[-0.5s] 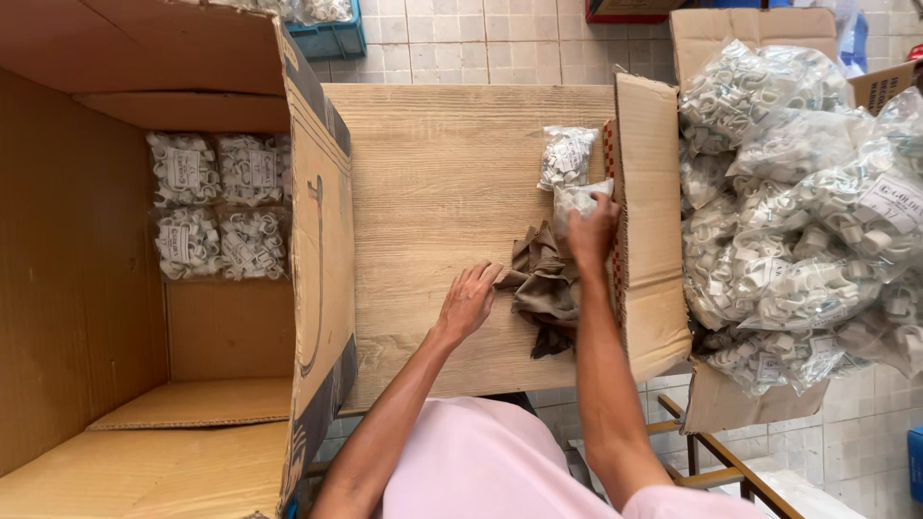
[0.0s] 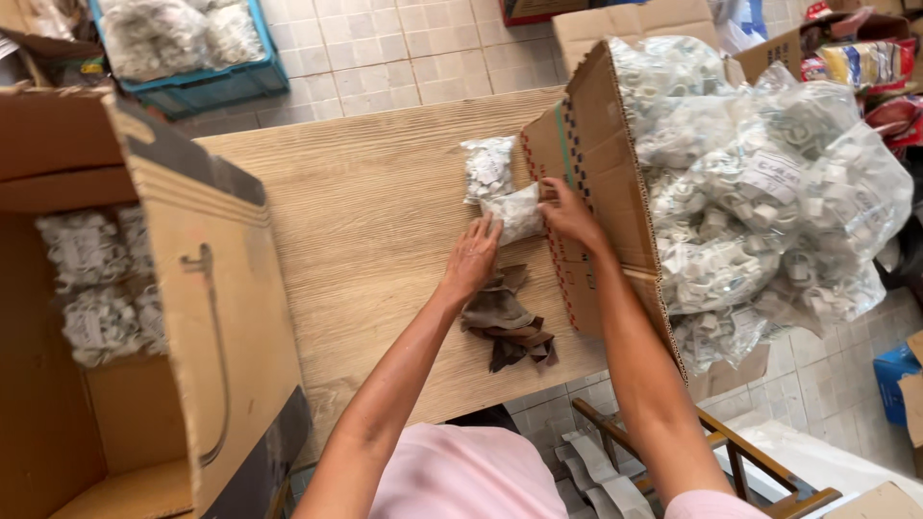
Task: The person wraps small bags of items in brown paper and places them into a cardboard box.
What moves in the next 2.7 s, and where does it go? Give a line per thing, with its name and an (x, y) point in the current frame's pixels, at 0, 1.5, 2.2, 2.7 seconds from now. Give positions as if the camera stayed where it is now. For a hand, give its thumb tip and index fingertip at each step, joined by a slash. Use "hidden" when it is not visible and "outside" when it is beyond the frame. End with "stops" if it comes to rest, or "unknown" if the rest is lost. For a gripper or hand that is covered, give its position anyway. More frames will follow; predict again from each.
small clear bag of white plastic pieces: (513, 215) (408, 312) stops
small clear bag of white cable clips: (489, 169) (489, 169) (435, 226) (403, 228)
left hand: (493, 252)/(501, 222) (392, 322)/(386, 339) (427, 330)/(403, 294) (416, 349)/(403, 307)
right hand: (540, 209)/(542, 179) (475, 303)/(463, 274) (448, 262)/(428, 236) (446, 268)/(435, 250)

